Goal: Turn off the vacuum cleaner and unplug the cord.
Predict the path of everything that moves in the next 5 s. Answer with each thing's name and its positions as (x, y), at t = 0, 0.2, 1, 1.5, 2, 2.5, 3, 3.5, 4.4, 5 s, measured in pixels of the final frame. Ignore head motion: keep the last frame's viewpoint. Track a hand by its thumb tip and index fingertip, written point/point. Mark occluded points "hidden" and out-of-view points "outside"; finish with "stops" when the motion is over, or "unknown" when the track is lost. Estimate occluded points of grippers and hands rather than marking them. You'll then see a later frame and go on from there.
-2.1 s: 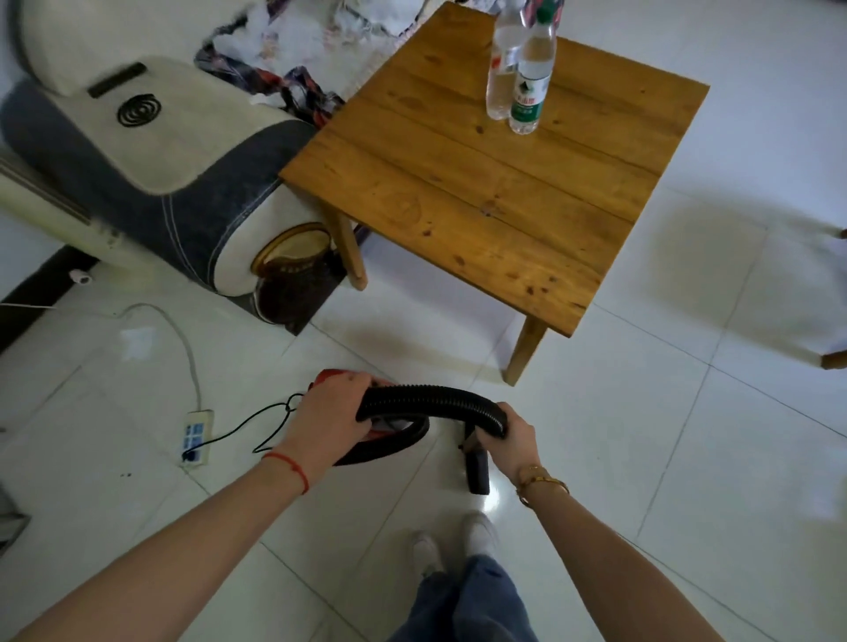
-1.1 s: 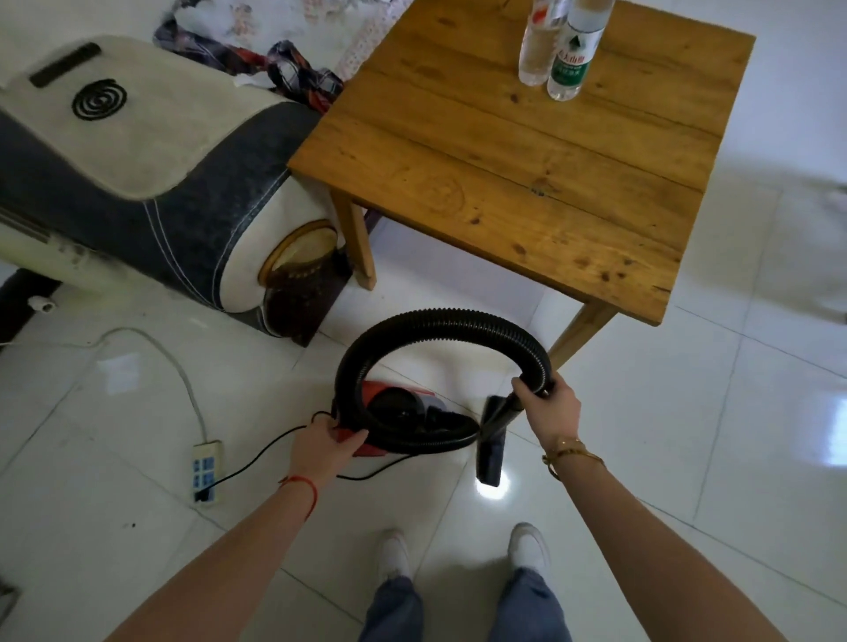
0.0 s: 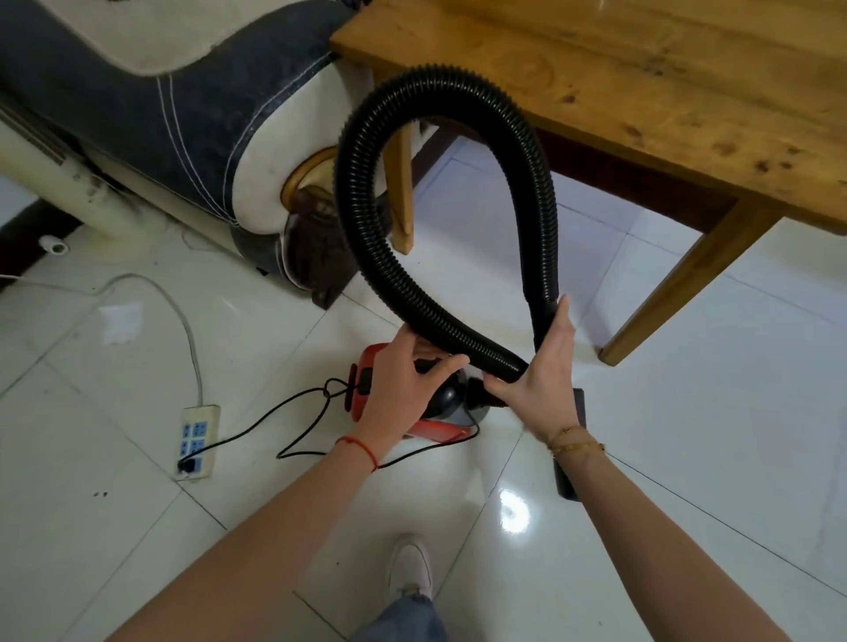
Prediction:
red and black vacuum cleaner body: (426, 394) (426, 394) (426, 394) (426, 394) (426, 394) (420, 402) (411, 395) (340, 354) (327, 333) (318, 329)
black ribbed vacuum hose with wand and nozzle: (437, 93) (432, 117) (411, 154) (408, 165) (402, 162) (400, 165) (375, 130) (227, 31) (200, 54) (196, 76)
left hand: (463, 358)/(445, 332) (434, 365)/(434, 338) (368, 411)/(365, 383) (379, 417)/(369, 374) (376, 417)/(366, 376) (421, 388)/(419, 355) (412, 374)/(408, 359) (329, 326)/(322, 313) (315, 298)/(307, 286) (265, 340)/(251, 317)
right hand: (477, 367)/(562, 298) (500, 348)/(557, 293) (507, 328)/(525, 301) (507, 328)/(521, 303) (500, 324)/(512, 298) (496, 323)/(506, 295) (484, 302)/(488, 268) (373, 222)/(375, 189) (313, 205)/(330, 154) (278, 249)/(312, 164)

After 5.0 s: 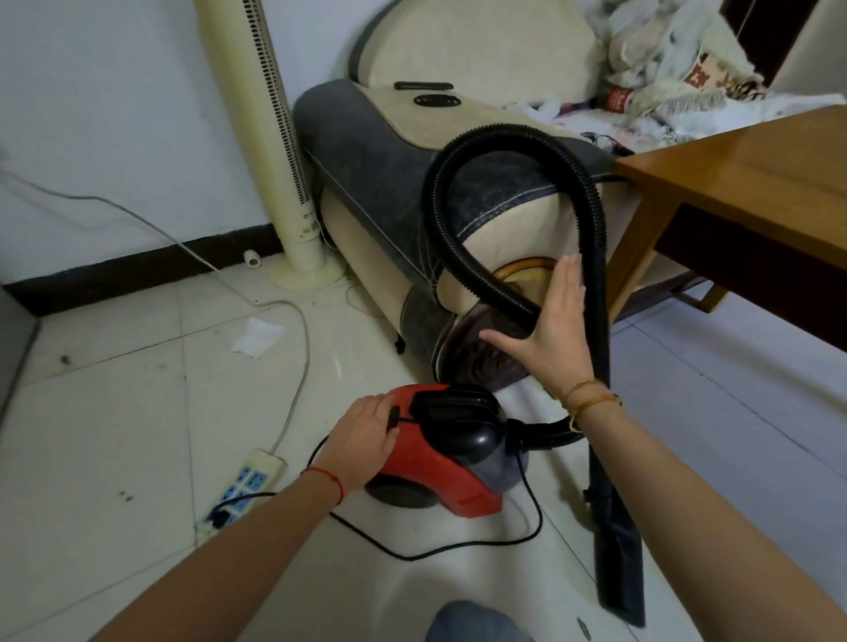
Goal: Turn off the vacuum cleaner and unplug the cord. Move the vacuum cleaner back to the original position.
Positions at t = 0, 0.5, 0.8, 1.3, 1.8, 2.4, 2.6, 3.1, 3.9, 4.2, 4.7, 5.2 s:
black ribbed vacuum hose with wand and nozzle: (510, 138) (532, 146) stops
black power cord with plug: (218, 518) (218, 518) (218, 518) (212, 511) (209, 512) (224, 443) (260, 420) (376, 450) (337, 411) (343, 407) (305, 390) (401, 357)
left hand: (396, 422)/(393, 389) (240, 507)/(222, 472) (203, 539)/(179, 515) (229, 521)/(207, 503) (222, 523)/(210, 504) (228, 519)/(207, 498) (276, 510)/(264, 477) (333, 499)/(319, 495) (334, 446)/(332, 463) (384, 436)/(384, 450) (390, 411)/(379, 413) (442, 409)/(437, 381)
right hand: (482, 328)/(565, 257) (300, 422)/(302, 395) (232, 475)/(239, 460) (208, 507)/(224, 495) (210, 504)/(218, 503) (234, 449)/(251, 468) (269, 435)/(275, 452) (359, 473)/(367, 496) (475, 442)/(486, 435) (416, 452)/(428, 451) (416, 430)/(424, 436) (511, 363)/(531, 354)

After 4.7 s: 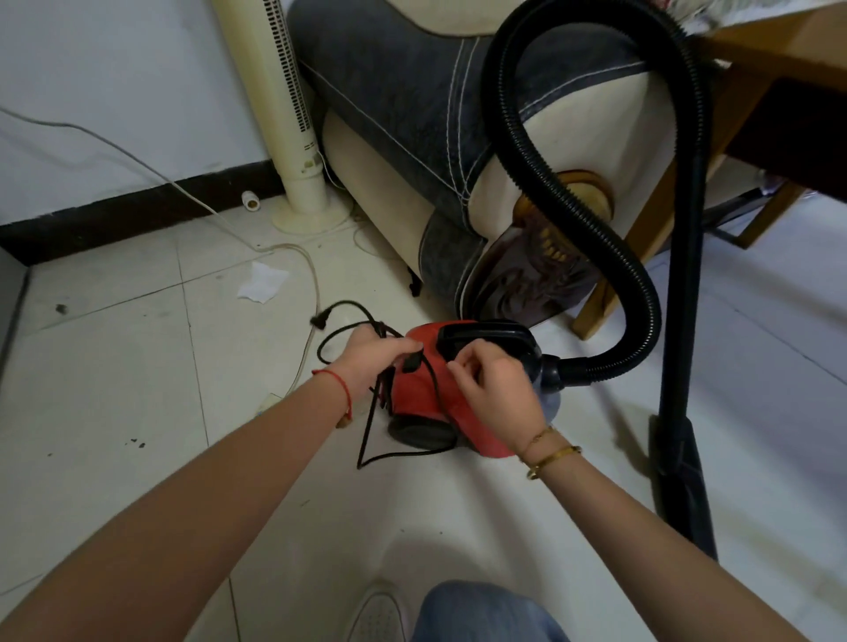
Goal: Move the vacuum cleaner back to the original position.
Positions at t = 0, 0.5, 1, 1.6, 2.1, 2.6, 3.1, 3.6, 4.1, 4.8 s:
red and black vacuum cleaner body: (457, 387) (476, 391) (485, 390) (489, 385) (489, 387) (470, 385) (353, 141) hidden hidden hidden
black ribbed vacuum hose with wand and nozzle: (596, 11) (596, 11) (599, 12) outside (495, 55) outside hidden hidden hidden hidden
black power cord with plug: (324, 319) (429, 285) (483, 251) (484, 251) (454, 303) (464, 264) outside hidden hidden hidden
left hand: (418, 345)/(406, 347) (475, 342)/(468, 313) (499, 349)/(487, 317) (498, 340)/(494, 319) (500, 340)/(493, 314) (485, 321)/(483, 279) outside unknown
right hand: (451, 362)/(459, 368) (567, 278)/(591, 267) (601, 290)/(710, 230) (641, 266)/(672, 255) (608, 276)/(617, 252) (657, 221)/(659, 187) unknown

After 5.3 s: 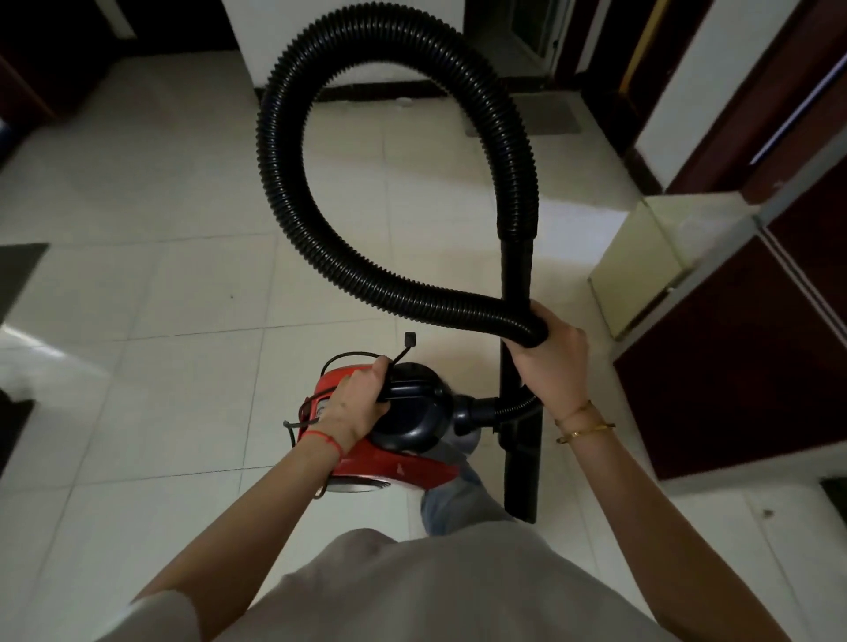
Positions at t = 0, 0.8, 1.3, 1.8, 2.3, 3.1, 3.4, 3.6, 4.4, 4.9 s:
red and black vacuum cleaner body: (393, 424) (305, 198) (277, 115) (277, 61) (281, 13) outside outside outside (319, 68) (323, 81)
black ribbed vacuum hose with wand and nozzle: (390, 33) outside outside outside outside outside outside outside outside (306, 1)
black power cord with plug: (409, 342) (307, 145) (285, 75) (281, 28) outside outside outside outside (306, 57) (301, 78)
left hand: (378, 400)/(385, 370) (292, 184)/(293, 168) (274, 104)/(272, 90) (273, 50)/(271, 37) (277, 4)/outside outside outside outside (317, 67)/(317, 63) (320, 80)/(322, 76)
right hand: (509, 330)/(508, 306) (360, 101)/(359, 83) (322, 34)/(324, 20) outside outside outside outside outside (339, 39)/(340, 32) (340, 51)/(342, 44)

